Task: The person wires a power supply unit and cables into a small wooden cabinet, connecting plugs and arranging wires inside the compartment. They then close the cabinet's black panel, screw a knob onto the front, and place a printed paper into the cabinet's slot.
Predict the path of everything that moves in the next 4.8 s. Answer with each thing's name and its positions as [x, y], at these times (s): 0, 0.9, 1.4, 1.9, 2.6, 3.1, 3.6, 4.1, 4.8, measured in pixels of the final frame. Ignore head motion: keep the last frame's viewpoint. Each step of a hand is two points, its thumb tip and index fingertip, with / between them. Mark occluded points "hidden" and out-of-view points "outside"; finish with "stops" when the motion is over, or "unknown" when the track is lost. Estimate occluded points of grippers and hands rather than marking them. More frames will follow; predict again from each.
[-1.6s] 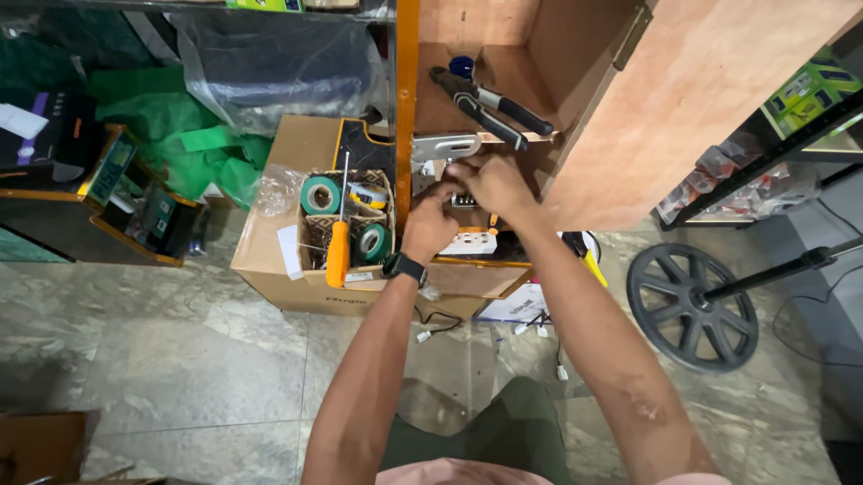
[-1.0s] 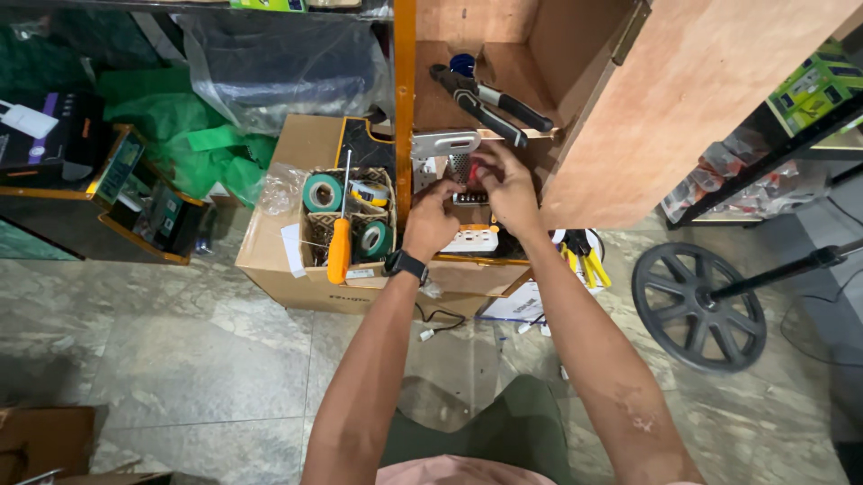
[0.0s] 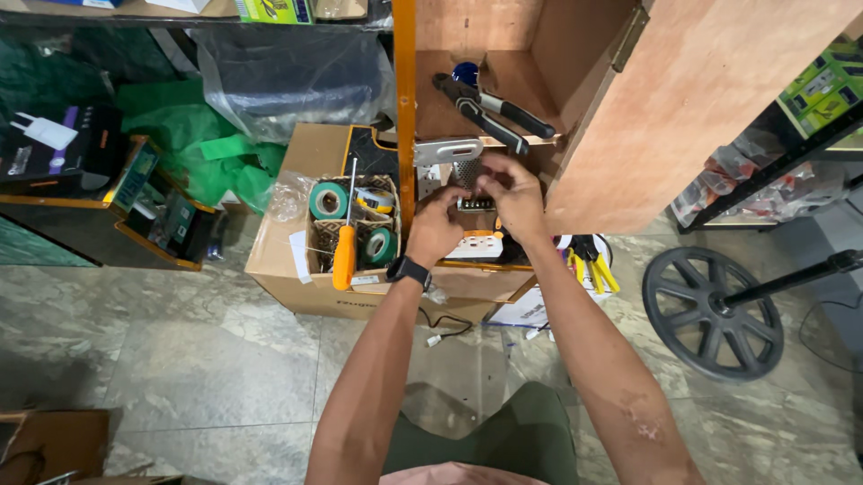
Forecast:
red and black stubby screwdriver: [485, 172] [484, 182] [480, 184] [475, 184] hidden hidden hidden [469, 188] [470, 189]
perforated metal power supply unit: [471, 182] [465, 185] [465, 187] [462, 191] [457, 194] [463, 199] [469, 205] stops
right hand: [479, 178]/[481, 164] [479, 191]/[475, 169] [470, 192]/[471, 172] [467, 191]/[472, 171] [461, 177]/[464, 172] [459, 157]/[455, 163] [463, 176]/[475, 163] [468, 189]/[464, 175] [472, 184]/[470, 176]

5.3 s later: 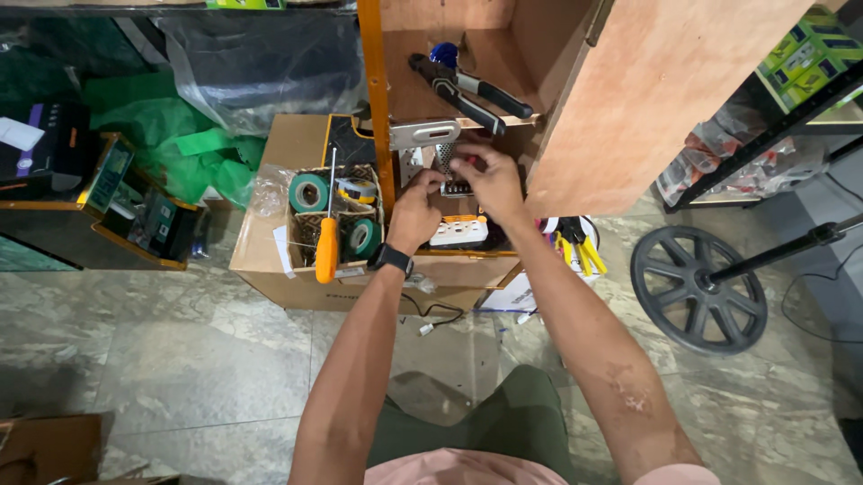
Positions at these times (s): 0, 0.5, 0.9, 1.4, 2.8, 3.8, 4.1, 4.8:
left hand: [428, 204]/[442, 175] [428, 204]/[444, 173] [433, 215]/[454, 192] [447, 202]/[445, 193] [444, 206]/[446, 199] [451, 202]/[442, 204] stops
right hand: [454, 160]/[454, 146] [446, 158]/[449, 146] [457, 152]/[458, 143] [461, 157]/[463, 141] [452, 198]/[449, 193] [480, 186]/[478, 180] [482, 191]/[481, 184] [482, 194]/[480, 186]

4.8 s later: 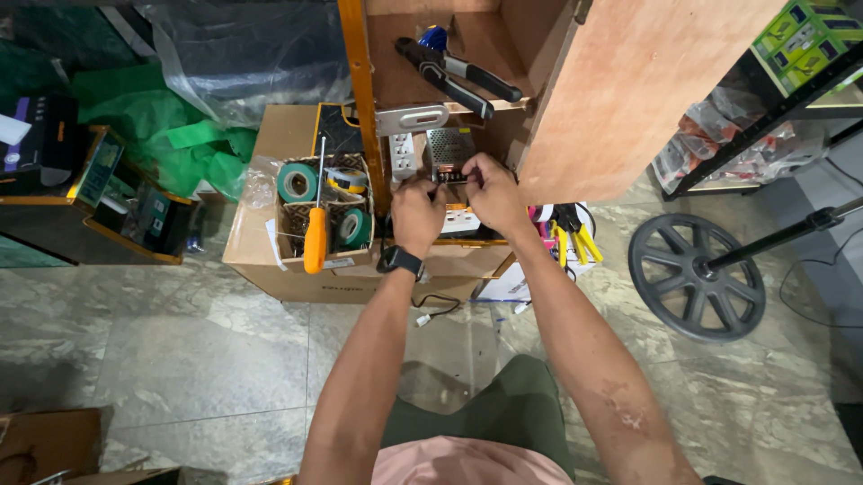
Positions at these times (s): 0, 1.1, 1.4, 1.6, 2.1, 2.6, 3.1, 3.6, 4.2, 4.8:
red and black stubby screwdriver: hidden hidden hidden hidden hidden hidden hidden hidden [487, 164] [458, 152]
right hand: [472, 180]/[469, 171] [472, 179]/[467, 170] [465, 182]/[460, 170] [454, 190]/[450, 173] [449, 174]/[453, 179] [471, 180]/[471, 176] [470, 181]/[471, 175] [469, 178]/[470, 174] [483, 171]/[481, 143] [452, 159]/[461, 134]

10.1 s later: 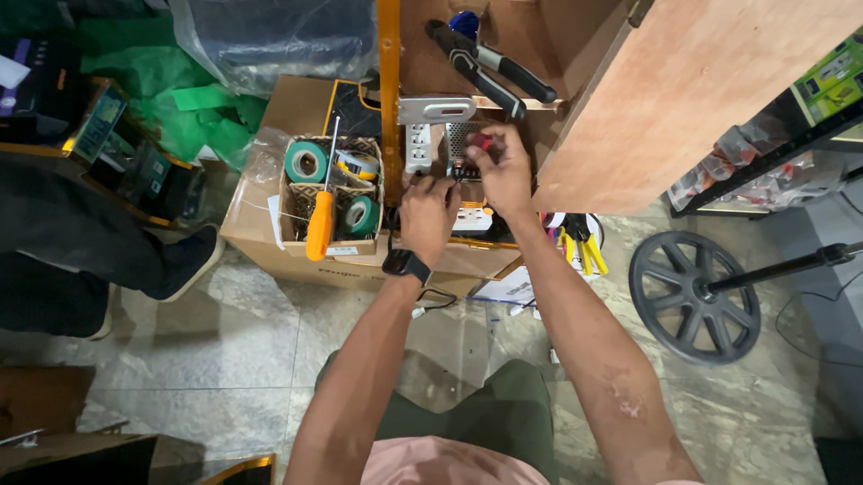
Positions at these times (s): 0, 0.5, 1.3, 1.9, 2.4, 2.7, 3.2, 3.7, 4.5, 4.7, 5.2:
red and black stubby screwdriver: [483, 145] [475, 145] [469, 143] [469, 146] [466, 146] stops
left hand: [457, 187]/[452, 183] [457, 187]/[452, 183] [456, 184]/[452, 181] [461, 181]/[445, 173] [461, 183]/[446, 169] [459, 184]/[445, 170] [456, 185]/[442, 158] [457, 183]/[447, 162] [456, 184]/[439, 152] stops
right hand: [469, 147]/[479, 133] [462, 149]/[472, 133] [470, 149]/[472, 133] [465, 146]/[472, 138] [460, 149]/[470, 140] [460, 152]/[469, 141] [455, 156]/[469, 146] stops

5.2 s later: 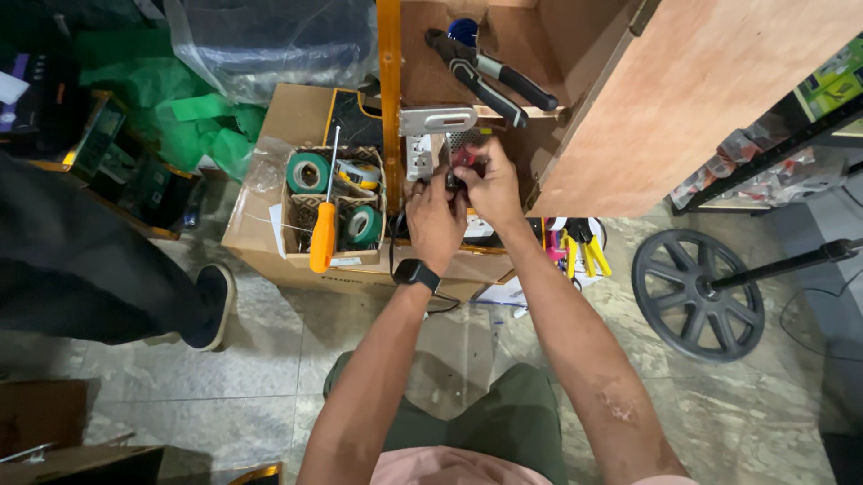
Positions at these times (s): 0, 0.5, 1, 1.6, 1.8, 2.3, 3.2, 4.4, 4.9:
red and black stubby screwdriver: [464, 159] [484, 143] [483, 197] [496, 208] [501, 212] [504, 219] [496, 257] [386, 263] [369, 261]
black power cord with plug: [391, 252] [391, 252] [389, 255] [394, 256] [394, 258] [393, 258] [392, 274] [370, 297] [351, 253]
perforated metal power supply unit: [460, 150] [460, 150] [460, 150] [474, 162] stops
left hand: [460, 195]/[446, 164] [459, 202]/[441, 162] [459, 202]/[451, 165] [465, 215]/[469, 170] [465, 216]/[472, 172] [463, 218]/[470, 183] [454, 249]/[467, 218] [348, 245]/[344, 224] [329, 234]/[324, 208]
right hand: [456, 165]/[468, 152] [473, 157]/[490, 132] [483, 198]/[480, 187] [490, 211]/[509, 208] [488, 211]/[498, 198] [491, 222]/[505, 202] [476, 255]/[476, 237] [366, 270]/[369, 234] [355, 260]/[362, 240]

